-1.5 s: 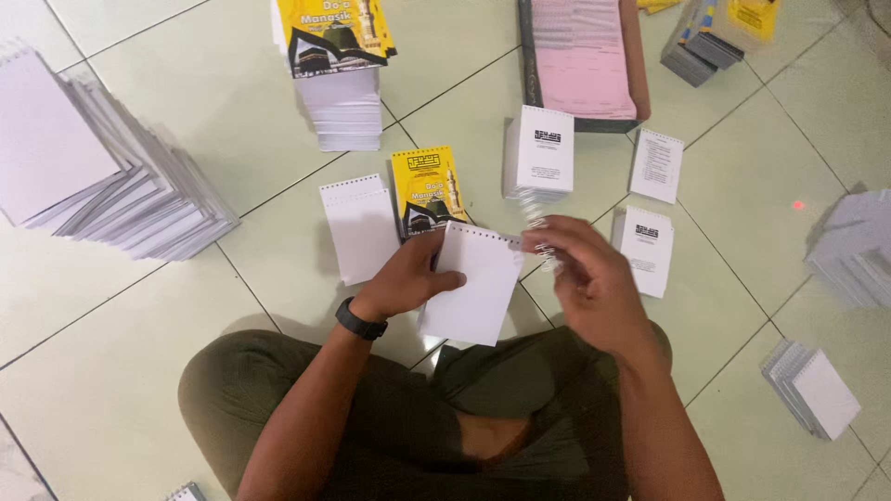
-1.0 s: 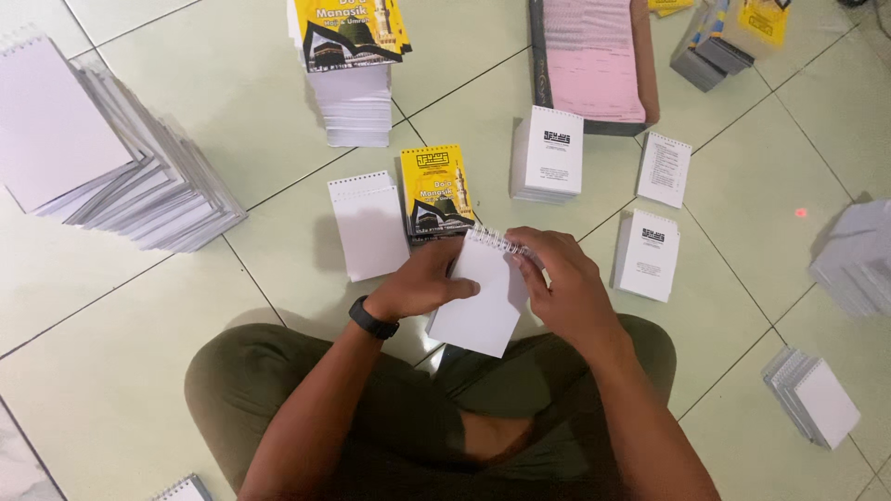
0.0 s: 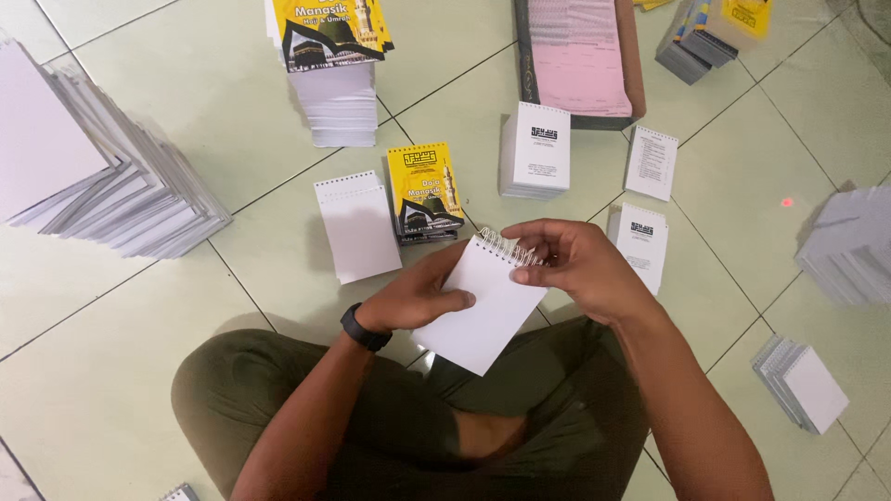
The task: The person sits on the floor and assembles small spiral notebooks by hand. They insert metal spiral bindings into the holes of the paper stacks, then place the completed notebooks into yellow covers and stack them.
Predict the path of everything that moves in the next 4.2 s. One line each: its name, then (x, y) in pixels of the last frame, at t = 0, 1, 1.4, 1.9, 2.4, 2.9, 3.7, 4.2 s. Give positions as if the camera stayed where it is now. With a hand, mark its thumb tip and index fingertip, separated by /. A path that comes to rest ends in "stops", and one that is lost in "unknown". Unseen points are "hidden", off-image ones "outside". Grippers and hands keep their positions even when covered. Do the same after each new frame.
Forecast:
white hole-punched notebook: (477, 305) (482, 324) (480, 318) (473, 307) (470, 305) (468, 301) (467, 308) (461, 302)
white metal spiral binding: (508, 248) (526, 275) (524, 272) (514, 257) (499, 237) (500, 243) (499, 242) (492, 237)
left hand: (472, 296)/(493, 250) (495, 316)/(499, 256) (482, 302)/(495, 249) (484, 285)/(497, 254) (478, 277)/(488, 230) (477, 275)/(481, 265) (480, 280)/(480, 266) (466, 279)/(470, 250)
right hand: (513, 281)/(509, 238) (498, 268)/(498, 264) (491, 253)/(490, 258) (475, 240)/(479, 238) (474, 242)/(478, 230) (475, 250)/(478, 239) (483, 256)/(503, 252) (490, 252)/(512, 253)

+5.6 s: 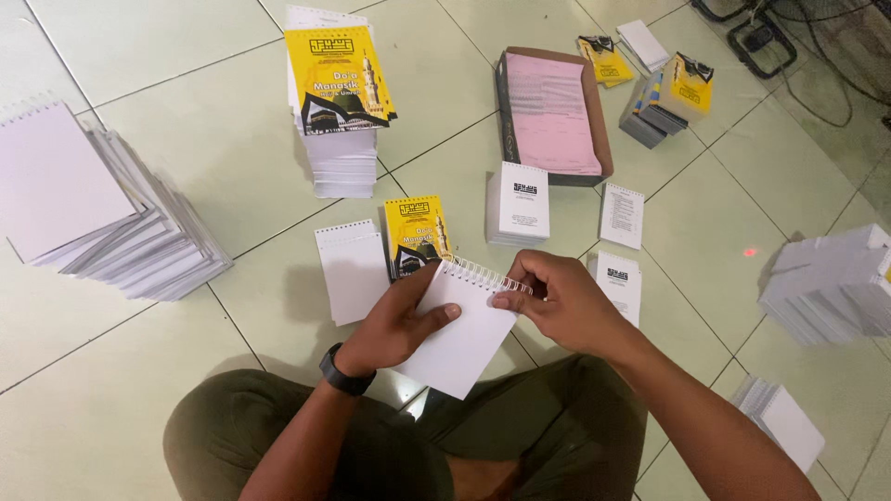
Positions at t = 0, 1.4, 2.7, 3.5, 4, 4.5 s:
white hole-punched notebook: (458, 328) (459, 334) (465, 327) (480, 319) (482, 320) (478, 334)
white metal spiral binding: (489, 277) (486, 287) (480, 290) (494, 306) stops
left hand: (457, 301)/(463, 286) (461, 307)/(464, 300) (458, 313)/(470, 296) (461, 319)/(474, 297) (459, 325)/(469, 305) (459, 326)/(468, 297)
right hand: (495, 302)/(513, 299) (480, 300)/(485, 290) (460, 293)/(461, 284) (485, 313)/(493, 280) (512, 306)/(518, 292) (524, 316)/(527, 297)

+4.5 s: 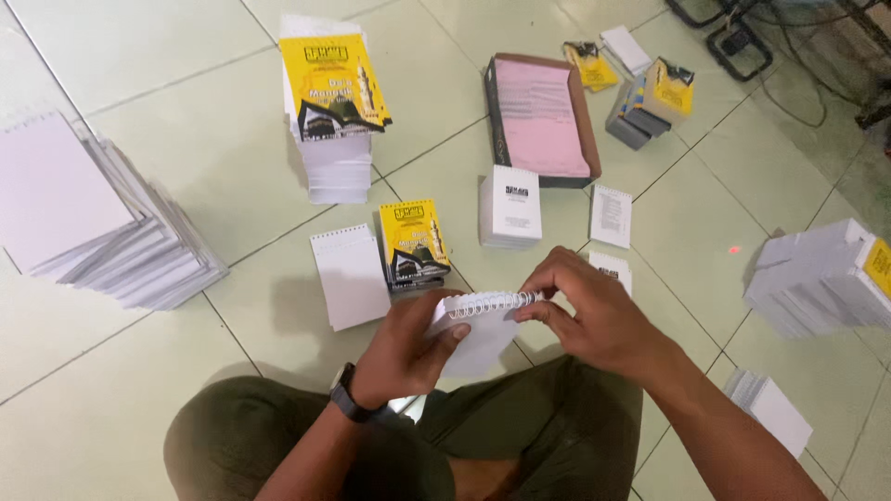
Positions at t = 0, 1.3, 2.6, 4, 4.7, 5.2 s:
white hole-punched notebook: (479, 331) (480, 336) (460, 325) (346, 346) (245, 321) (40, 202)
white metal spiral binding: (491, 305) (492, 316) (468, 290) (330, 305) (178, 267) outside
left hand: (461, 324)/(468, 296) (466, 328)/(480, 299) (448, 317)/(453, 292) (330, 336)/(332, 314) (200, 307)/(182, 284) outside
right hand: (522, 313)/(525, 294) (523, 320)/(537, 313) (459, 306)/(470, 285) (322, 314)/(322, 286) (240, 268)/(256, 240) (38, 186)/(92, 158)

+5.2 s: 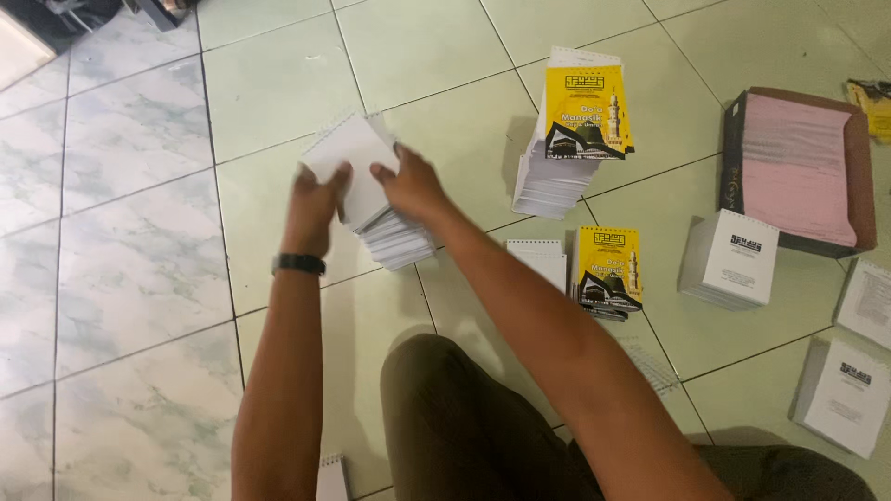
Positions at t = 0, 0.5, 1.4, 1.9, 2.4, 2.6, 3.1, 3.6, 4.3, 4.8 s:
white metal spiral binding: (329, 134) (383, 128) hidden hidden hidden hidden hidden hidden hidden hidden
thick stack of printed pages with black logo: (848, 397) (848, 397) (878, 392) (857, 380) (817, 346) (832, 353) (853, 365) outside (865, 362) (883, 354)
left hand: (353, 161)/(343, 158) (394, 194)/(391, 182) (512, 292)/(515, 289) (550, 301)/(562, 285) (741, 358)/(749, 309) (758, 361)/(768, 310) (757, 356)/(758, 315) (860, 345)/outside (789, 392)/(799, 376) (785, 371)/(802, 355)
right hand: (369, 162)/(395, 148) (552, 278)/(551, 259) (829, 392)/(859, 402) (802, 388)/(865, 377) (787, 377)/(798, 349) (794, 391)/(826, 337) (824, 388)/(871, 377) (859, 390)/(844, 399) (878, 388)/(831, 396) outside/(835, 385)

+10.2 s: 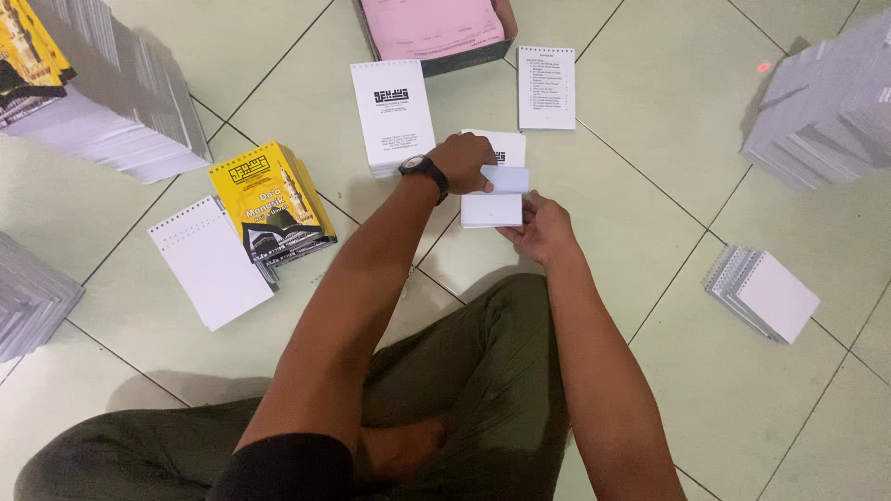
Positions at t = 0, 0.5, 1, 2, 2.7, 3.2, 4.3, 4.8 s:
thick stack of printed pages with black logo: (493, 178) (493, 178) (493, 179) (493, 179) (510, 187) (507, 184) (473, 205) (471, 222)
left hand: (492, 189)/(494, 168) (493, 188)/(493, 165) (493, 190)/(493, 164) (493, 184)/(496, 166) (488, 193)/(498, 178) (515, 199)/(540, 167) (481, 235)/(489, 221) (473, 266)/(455, 219)
right hand: (533, 191)/(512, 199) (537, 187)/(514, 198) (538, 187)/(514, 199) (531, 189)/(511, 198) (553, 204)/(548, 206) (529, 209)/(530, 206) (537, 191)/(531, 192) (482, 219)/(527, 188)

